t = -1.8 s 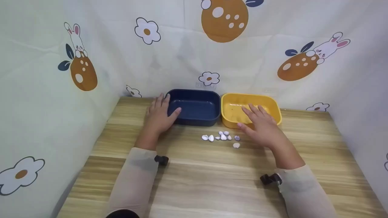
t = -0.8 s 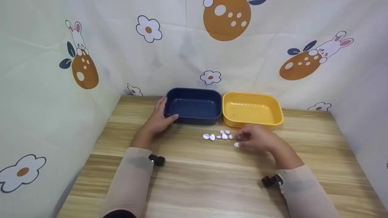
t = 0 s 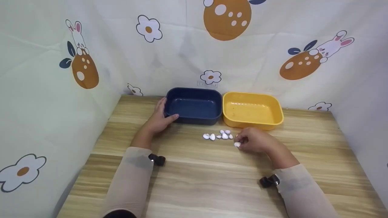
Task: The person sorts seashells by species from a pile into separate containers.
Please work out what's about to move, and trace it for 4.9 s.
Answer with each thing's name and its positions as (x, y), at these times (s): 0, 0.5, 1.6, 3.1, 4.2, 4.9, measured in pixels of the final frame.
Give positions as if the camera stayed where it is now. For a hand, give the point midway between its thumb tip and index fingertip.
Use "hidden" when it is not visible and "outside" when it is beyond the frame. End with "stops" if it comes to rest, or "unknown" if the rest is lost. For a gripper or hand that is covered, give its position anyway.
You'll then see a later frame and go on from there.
round white seashell: (237, 144) (238, 145) (225, 116) (196, 114) stops
right hand: (235, 148) (236, 148) (223, 120) (209, 114) (235, 127) (234, 138)

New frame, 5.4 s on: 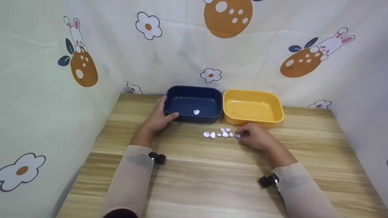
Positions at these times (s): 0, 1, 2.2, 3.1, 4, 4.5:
purple-gray seashell: (238, 136) (241, 129) (261, 110) hidden (257, 114) (257, 114)
right hand: (236, 140) (239, 132) (258, 112) (243, 119) (227, 138) (227, 140)

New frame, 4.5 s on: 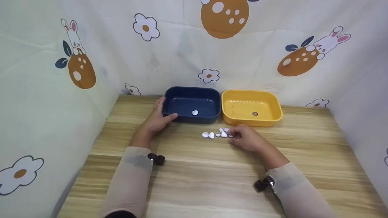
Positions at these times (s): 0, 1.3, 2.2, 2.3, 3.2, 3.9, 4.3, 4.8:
small pale seashell: (230, 136) (232, 137) (250, 115) (254, 114) hidden hidden hidden hidden
right hand: (226, 140) (227, 140) (246, 118) (249, 116) (253, 112) (241, 119) (233, 125) (223, 134)

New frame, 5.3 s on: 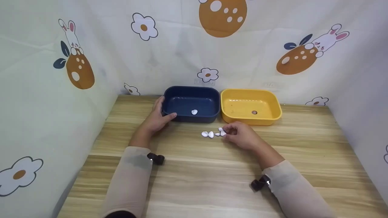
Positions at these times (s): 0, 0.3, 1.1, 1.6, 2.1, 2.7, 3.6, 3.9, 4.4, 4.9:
triangular white seashell: (223, 133) (223, 133) (223, 134) (223, 133) (219, 119) (209, 106) (199, 113) stops
right hand: (221, 136) (220, 137) (220, 138) (219, 137) (216, 123) (206, 109) (204, 113) (209, 116) (218, 122) (224, 125)

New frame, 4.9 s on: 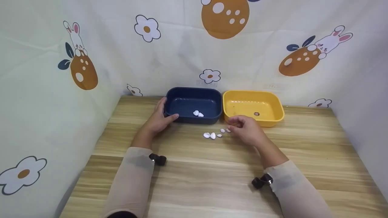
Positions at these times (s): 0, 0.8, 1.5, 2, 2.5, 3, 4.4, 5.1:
small lilac-white seashell: (228, 130) (229, 132) (229, 136) (229, 133) (236, 123) (254, 112) hidden hidden
right hand: (226, 127) (225, 134) (227, 139) (227, 137) (234, 127) (250, 114) (230, 124) (219, 132)

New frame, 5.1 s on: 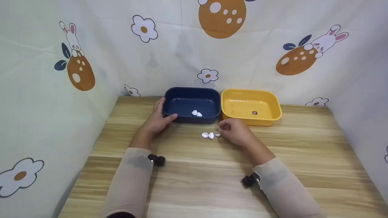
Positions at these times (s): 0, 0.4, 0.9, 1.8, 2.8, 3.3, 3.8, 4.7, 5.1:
small pinkish-white seashell: (221, 130) (221, 130) (221, 135) (226, 125) (249, 112) (250, 111) (239, 103) stops
right hand: (217, 131) (218, 135) (219, 138) (223, 129) (245, 114) (246, 113) (241, 115) (218, 118) (213, 125)

